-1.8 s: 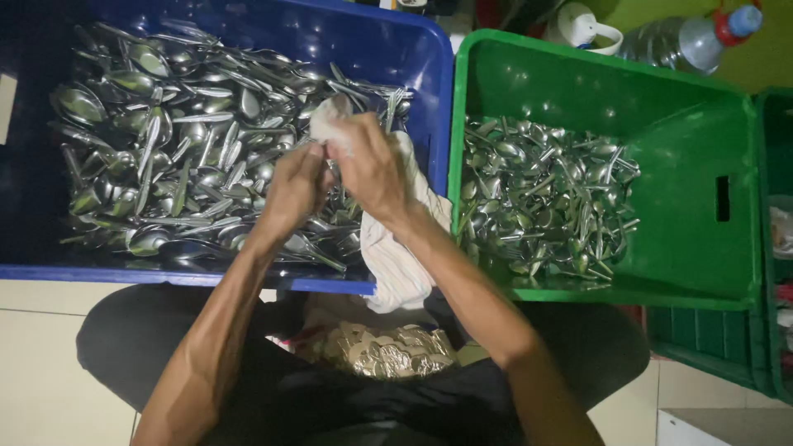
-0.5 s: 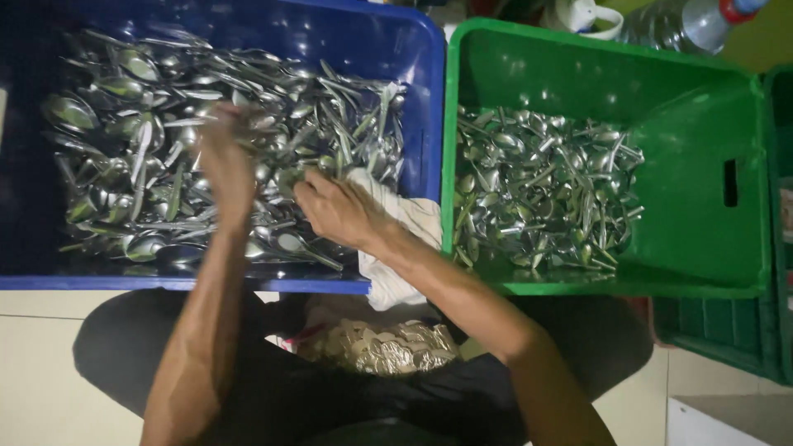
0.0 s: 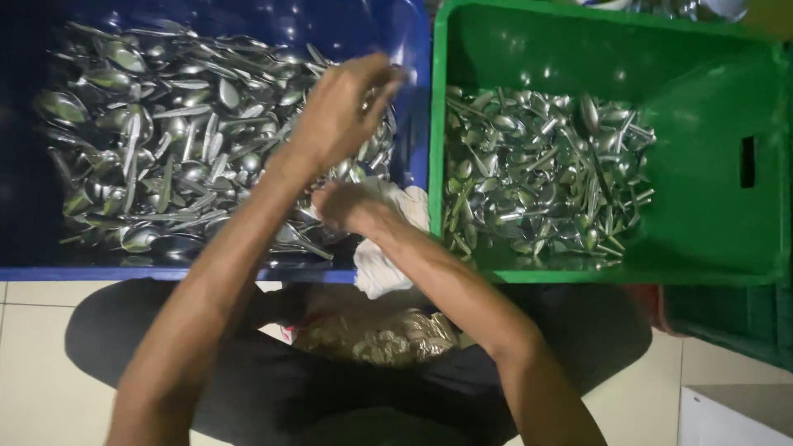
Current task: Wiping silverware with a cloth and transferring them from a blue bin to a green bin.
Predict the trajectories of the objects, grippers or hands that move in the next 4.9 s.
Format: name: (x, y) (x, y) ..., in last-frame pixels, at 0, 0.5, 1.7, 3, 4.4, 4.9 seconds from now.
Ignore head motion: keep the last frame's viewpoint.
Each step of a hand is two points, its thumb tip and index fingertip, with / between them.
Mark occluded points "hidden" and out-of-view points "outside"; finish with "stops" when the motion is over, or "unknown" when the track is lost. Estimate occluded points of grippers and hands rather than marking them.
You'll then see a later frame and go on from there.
white striped cloth: (392, 242) (387, 243) (386, 225) (382, 228) (376, 242) (380, 242)
steel spoon: hidden hidden (310, 149) (312, 160) (275, 139) (277, 149)
left hand: (394, 84)/(401, 84) (363, 113)/(366, 110) (303, 160)/(317, 173) (314, 169)/(316, 174) (251, 120)/(276, 115) (243, 121)/(270, 123)
right hand: (333, 211)/(333, 212) (296, 230)/(311, 211) (326, 128)/(322, 123) (317, 131)/(305, 126) (298, 157)/(285, 155) (293, 184)/(295, 176)

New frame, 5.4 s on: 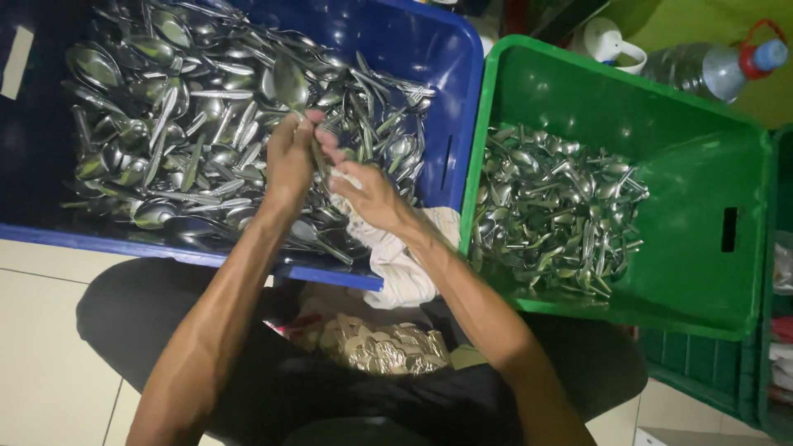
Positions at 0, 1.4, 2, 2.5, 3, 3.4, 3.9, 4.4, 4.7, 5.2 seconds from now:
white striped cloth: (399, 251) (400, 239) (397, 234) (408, 213) (383, 240) (384, 247) (409, 251) (402, 210) (398, 202) (408, 212)
steel spoon: (307, 126) (362, 160) (383, 155) (400, 113) (324, 143) (311, 132) (318, 120) (371, 152) (304, 97) (343, 135)
left hand: (302, 120)/(319, 114) (346, 171)/(355, 142) (378, 177)/(370, 207) (416, 229)/(422, 212) (322, 103)/(342, 115) (308, 78)/(319, 94) (315, 104)/(322, 92) (386, 157)/(382, 155) (324, 113)/(320, 110) (379, 159)/(375, 128)
right hand: (327, 186)/(324, 177) (356, 128)/(358, 123) (380, 117)/(374, 129) (420, 82)/(413, 116) (332, 162)/(323, 165) (321, 183)/(322, 180) (324, 206)/(331, 211) (421, 138)/(417, 112) (419, 140)/(427, 122) (448, 119)/(446, 98)

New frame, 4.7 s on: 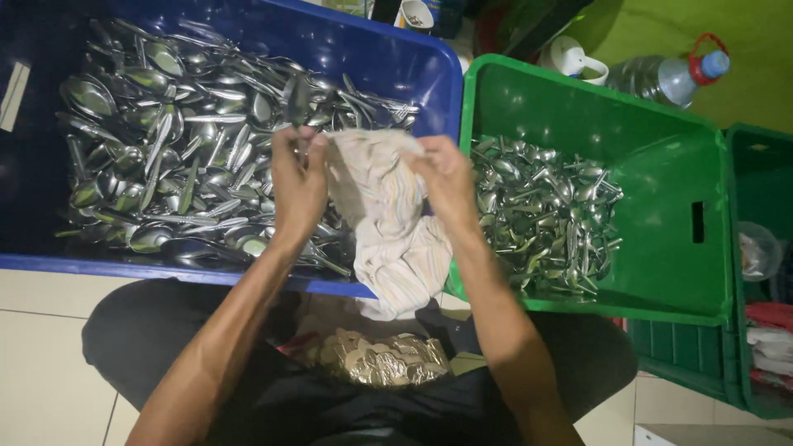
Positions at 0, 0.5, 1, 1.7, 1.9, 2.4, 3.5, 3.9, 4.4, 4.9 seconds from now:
white striped cloth: (390, 217) (401, 225) (391, 224) (400, 243) (400, 235) (394, 245) (384, 259) (386, 267) (388, 270) (377, 280)
steel spoon: (297, 124) (336, 156) (319, 134) (355, 172) (343, 154) (353, 179) (251, 143) (562, 123) hidden hidden
left hand: (317, 137)/(313, 135) (371, 177)/(366, 149) (368, 161)/(345, 166) (349, 180)/(361, 199) (329, 171)/(345, 176) (349, 182)/(353, 157) (158, 105)/(190, 97) (429, 99)/(419, 70) (376, 140)/(370, 141) (368, 146)/(358, 150)
right hand: (407, 158)/(413, 141) (432, 138)/(430, 119) (368, 175)/(377, 164) (354, 146)/(370, 138) (391, 129)/(396, 115) (352, 143)/(363, 127) (325, 190)/(356, 215) (327, 226)/(349, 234) (338, 247)/(341, 233) (315, 241)/(327, 245)

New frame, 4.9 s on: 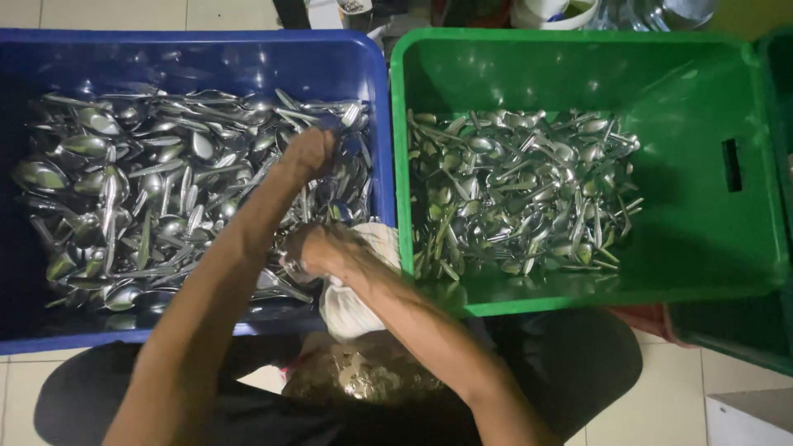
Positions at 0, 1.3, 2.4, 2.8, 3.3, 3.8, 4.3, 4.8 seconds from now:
white striped cloth: (359, 285) (346, 234) (349, 236) (345, 227) (341, 261) (345, 248) (346, 260) (343, 255)
steel spoon: hidden (223, 144) (251, 153) (289, 169) (241, 183) (164, 164) (300, 169) (283, 165)
left hand: (331, 149)/(323, 154) (224, 198)/(233, 213) (220, 197)/(238, 206) (243, 203)/(256, 214) (228, 197)/(228, 202) (82, 189)/(104, 214) (269, 199)/(275, 198) (227, 178)/(241, 189)
right hand: (286, 259)/(302, 260) (338, 113)/(337, 108) (331, 140)/(322, 142) (334, 141)/(328, 141) (261, 182)/(244, 181) (317, 172)/(297, 146) (303, 190)/(289, 167) (308, 187)/(305, 190)

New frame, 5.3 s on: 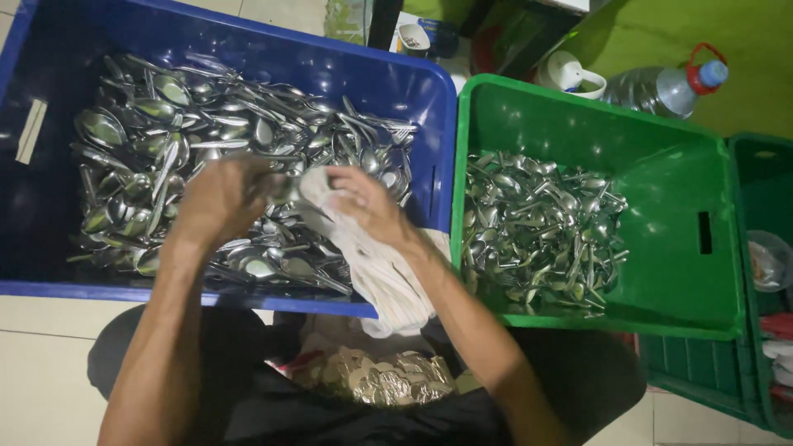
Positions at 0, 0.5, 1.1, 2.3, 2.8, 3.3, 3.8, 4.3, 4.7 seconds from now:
white striped cloth: (382, 260) (388, 274) (387, 276) (379, 273) (384, 252) (385, 253) (388, 265) (389, 251) (392, 261)
steel spoon: (292, 188) (301, 199) (299, 196) (258, 144) (343, 177) (329, 180) (338, 186) (347, 192) (347, 223)
left hand: (271, 189)/(276, 179) (267, 163)/(265, 167) (267, 163)/(264, 169) (262, 150)/(289, 156) (332, 188)/(345, 205) (319, 195)/(331, 199) (333, 193)/(337, 207) (337, 206)/(332, 203) (332, 165)/(332, 167)
right hand: (327, 204)/(324, 171) (328, 222)/(331, 226) (325, 226)/(335, 228) (337, 206)/(323, 199) (358, 147)/(358, 143) (378, 150)/(373, 139) (341, 175)/(330, 164) (373, 154)/(373, 141) (348, 178)/(363, 167)

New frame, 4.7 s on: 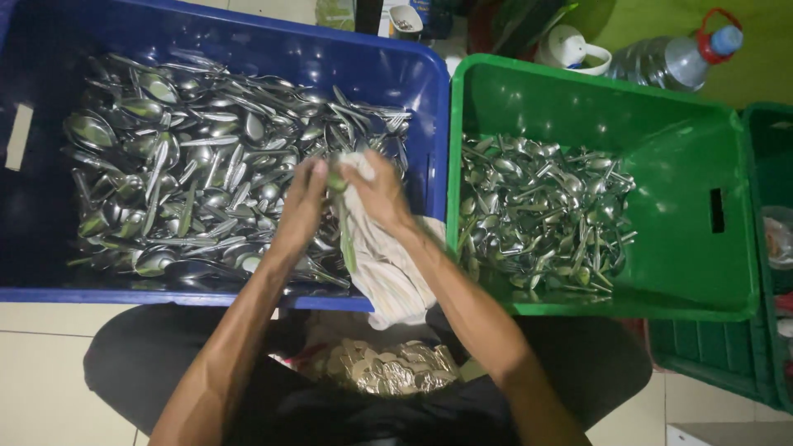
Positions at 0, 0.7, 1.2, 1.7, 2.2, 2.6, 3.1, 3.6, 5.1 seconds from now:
white striped cloth: (392, 254) (387, 269) (377, 270) (376, 273) (381, 272) (378, 252) (381, 247) (382, 238) (381, 271)
steel spoon: (343, 217) (308, 177) (318, 183) (297, 188) (297, 169) (299, 155) (327, 174) (340, 172) (310, 186)
left hand: (324, 158)/(326, 160) (269, 148)/(300, 149) (305, 156)/(320, 173) (269, 141)/(290, 158) (318, 169)/(343, 174) (288, 159)/(310, 166) (316, 185)/(328, 198) (335, 195)/(335, 183) (291, 152)/(309, 155)
right hand: (343, 170)/(358, 159) (322, 198)/(318, 198) (299, 192)/(305, 183) (314, 209)/(304, 214) (314, 193)/(304, 194) (357, 162)/(354, 133) (380, 140)/(381, 136) (382, 139)/(375, 131) (320, 207)/(317, 199)

